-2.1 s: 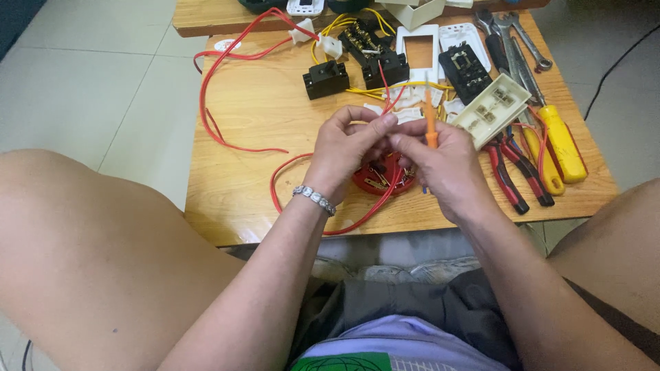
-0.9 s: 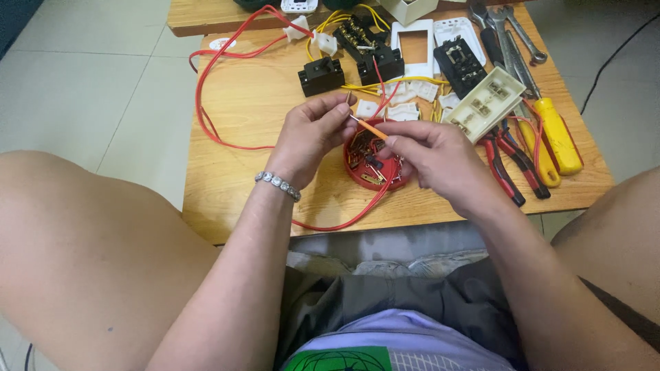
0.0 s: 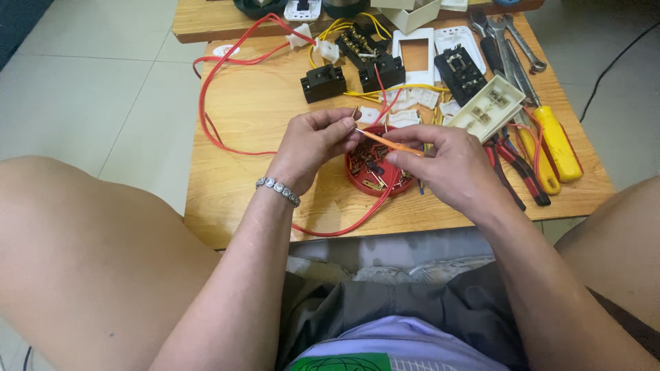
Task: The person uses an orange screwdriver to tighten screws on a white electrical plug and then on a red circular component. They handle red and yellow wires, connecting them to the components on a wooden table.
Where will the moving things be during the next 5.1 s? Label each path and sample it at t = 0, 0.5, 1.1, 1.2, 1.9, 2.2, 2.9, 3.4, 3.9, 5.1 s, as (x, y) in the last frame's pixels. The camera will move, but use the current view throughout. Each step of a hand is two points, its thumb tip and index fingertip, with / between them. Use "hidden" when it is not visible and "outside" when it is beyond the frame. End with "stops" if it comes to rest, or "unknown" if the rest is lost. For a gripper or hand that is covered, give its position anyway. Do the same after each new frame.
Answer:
orange screwdriver: (394, 145) (382, 142) (392, 148) (394, 150) (389, 148) (397, 150) (419, 141) (407, 130) stops
small metal plug pin: (355, 114) (357, 115) (360, 118) (360, 117) (362, 120) (363, 118) (344, 115) (366, 124) (368, 127) (376, 128)
left hand: (354, 122)/(355, 115) (356, 122)/(359, 116) (358, 124)/(362, 118) (359, 123)/(362, 118) (362, 125)/(365, 120) (362, 125)/(364, 121) (357, 121)/(353, 119) (361, 116)/(362, 120) (362, 118)/(362, 120) (371, 120)/(371, 118)
right hand: (398, 159)/(392, 141) (395, 149)/(386, 144) (400, 164)/(392, 150) (399, 165)/(390, 144) (402, 157)/(393, 154) (400, 164)/(396, 145) (401, 155)/(407, 163) (379, 145)/(381, 147) (378, 144)/(382, 157) (380, 145)/(384, 158)

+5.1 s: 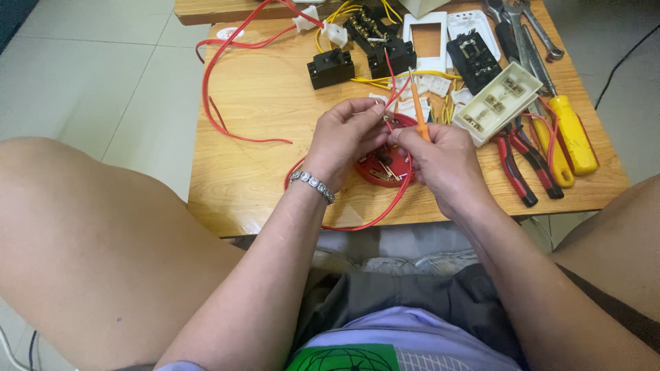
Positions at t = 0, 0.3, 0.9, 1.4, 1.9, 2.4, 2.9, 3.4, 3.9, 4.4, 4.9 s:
orange screwdriver: (421, 118) (420, 114) (417, 118) (404, 123) (403, 131) (404, 133) (405, 136) (406, 140) stops
red two-core cable: (359, 228) (357, 227) (347, 225) (330, 220) stops
small metal plug pin: (386, 115) (381, 104) (387, 97) (371, 106) (373, 111) (374, 112) (376, 114) (375, 116) stops
left hand: (381, 107)/(380, 105) (382, 100)/(387, 101) (389, 105)/(393, 105) (368, 111)/(371, 111) (371, 116)/(372, 117) (373, 119)/(375, 119) (374, 121)/(377, 122) (377, 123)/(378, 124) (373, 123)/(374, 124) stops
right hand: (390, 133)/(393, 146) (391, 132)/(391, 140) (389, 131)/(389, 141) (412, 134)/(410, 119) (420, 137)/(415, 127) (422, 138)/(414, 133) (420, 145)/(416, 145) (425, 139)/(422, 153) (420, 148)/(419, 152) (419, 150)/(417, 148) (416, 150)/(411, 146)

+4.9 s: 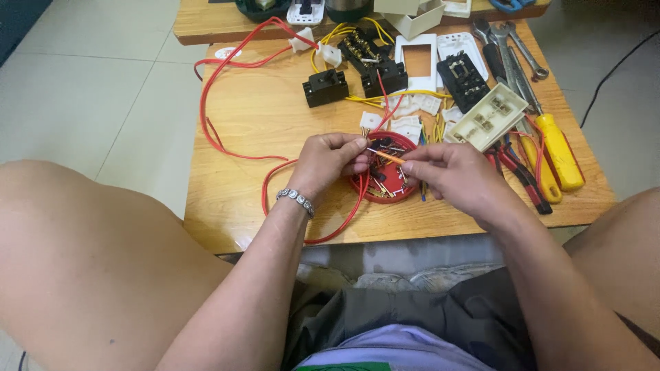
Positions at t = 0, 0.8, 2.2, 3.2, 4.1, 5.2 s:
right hand: (408, 168)/(403, 164) (406, 162)/(400, 153) (409, 154)/(397, 159) (416, 154)/(406, 153) (413, 162)/(408, 150) (407, 167)/(397, 169)

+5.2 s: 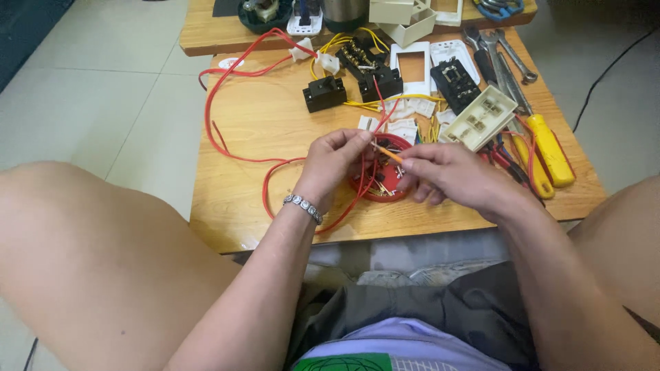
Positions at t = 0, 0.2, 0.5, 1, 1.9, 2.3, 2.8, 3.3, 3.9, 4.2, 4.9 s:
orange screwdriver: (394, 157) (420, 135) (394, 146) (412, 138) (452, 124) (423, 122) (443, 107) (414, 121) (411, 116) (414, 109) (423, 109)
red two-core cable: (329, 228) (328, 222) (334, 224) (341, 221) (362, 229) (362, 222) (368, 214) (365, 222) (363, 218) stops
small metal plug pin: (368, 127) (358, 116) (363, 113) (382, 97) (416, 95) hidden hidden hidden hidden hidden hidden
left hand: (369, 134)/(370, 138) (361, 126)/(361, 128) (368, 123)/(370, 127) (346, 113)/(348, 120) (341, 154)/(355, 139) (340, 146)/(354, 134) (337, 145)/(357, 132) (340, 144)/(357, 132) stops
right hand: (404, 164)/(394, 167) (399, 149)/(396, 153) (358, 164)/(365, 158) (382, 148)/(384, 148) (429, 140)/(432, 131) (412, 133)/(411, 126) (439, 115)/(444, 118) (416, 135)/(419, 136) (406, 125)/(412, 125) (409, 120)/(413, 119) (413, 123)/(415, 118)

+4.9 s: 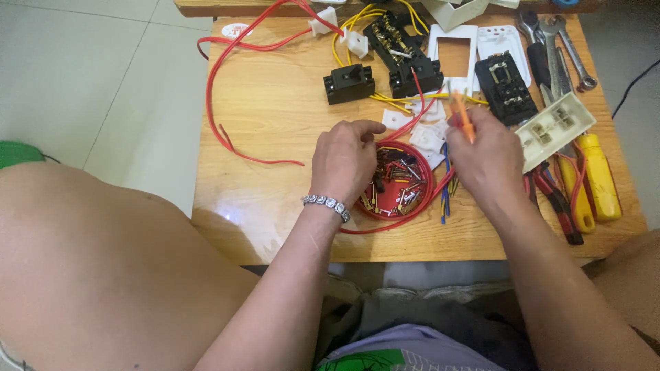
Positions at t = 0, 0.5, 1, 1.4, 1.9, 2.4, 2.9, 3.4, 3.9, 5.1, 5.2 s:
orange screwdriver: (464, 117) (443, 127) (450, 132) (447, 125) (463, 126) (479, 128) (477, 127) (468, 124) (459, 135) (443, 143) (446, 142)
red two-core cable: (382, 229) (381, 235) (385, 235) (384, 234) (390, 230) (395, 234) (395, 241) (381, 247) (373, 251) stops
small metal plug pin: hidden hidden hidden hidden hidden hidden hidden (442, 103) (405, 111) (400, 114) (398, 112)
white plug housing half: (506, 170) (506, 170) (506, 170) (506, 170) (506, 170) (506, 170) (506, 170) (434, 162) (405, 151) (431, 153) (431, 153)
left hand: (367, 145)/(382, 131) (386, 126)/(391, 121) (386, 141)/(392, 132) (386, 140)/(394, 132) (383, 139)/(392, 131) (385, 140)/(392, 133) (387, 142)/(394, 134) (411, 140)/(407, 136) (385, 129)/(390, 122) (410, 124)/(407, 118) (414, 123)/(407, 117)
right hand: (451, 133)/(452, 126) (430, 138)/(430, 124) (445, 154)/(447, 137) (439, 150)/(436, 139) (481, 155)/(469, 135) (487, 161)/(489, 145) (494, 153)/(485, 137) (428, 138)/(431, 136) (421, 156)/(425, 135) (417, 160)/(437, 118) (415, 159)/(432, 118)

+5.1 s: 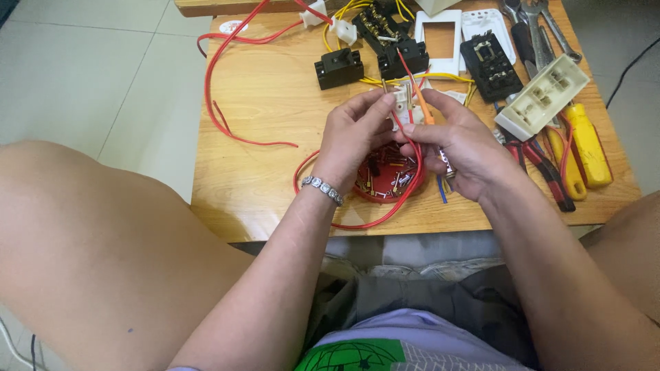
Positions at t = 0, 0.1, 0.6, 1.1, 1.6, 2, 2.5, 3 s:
orange screwdriver: (427, 113) (429, 112) (425, 113) (430, 105) (433, 98) (442, 96) (436, 98) (429, 105)
small metal plug pin: (385, 88) (383, 86) (360, 80) (361, 84) (374, 84) (382, 84) (373, 87) (367, 91)
white plug housing half: (405, 105) (404, 103) (383, 98) (386, 98) (398, 98) (402, 100) (399, 100) (383, 97)
left hand: (394, 95)/(392, 94) (397, 93)/(393, 93) (370, 86)/(371, 89) (372, 88)/(374, 88) (389, 90)/(392, 82) (379, 82)/(395, 84) (392, 88)/(392, 80) (362, 76)/(378, 73)
right hand: (402, 128)/(422, 93) (399, 127)/(417, 91) (382, 131)/(398, 112) (397, 120)/(407, 102) (400, 111)/(410, 100) (406, 112)/(417, 95) (398, 115)/(412, 99) (395, 122)/(403, 107)

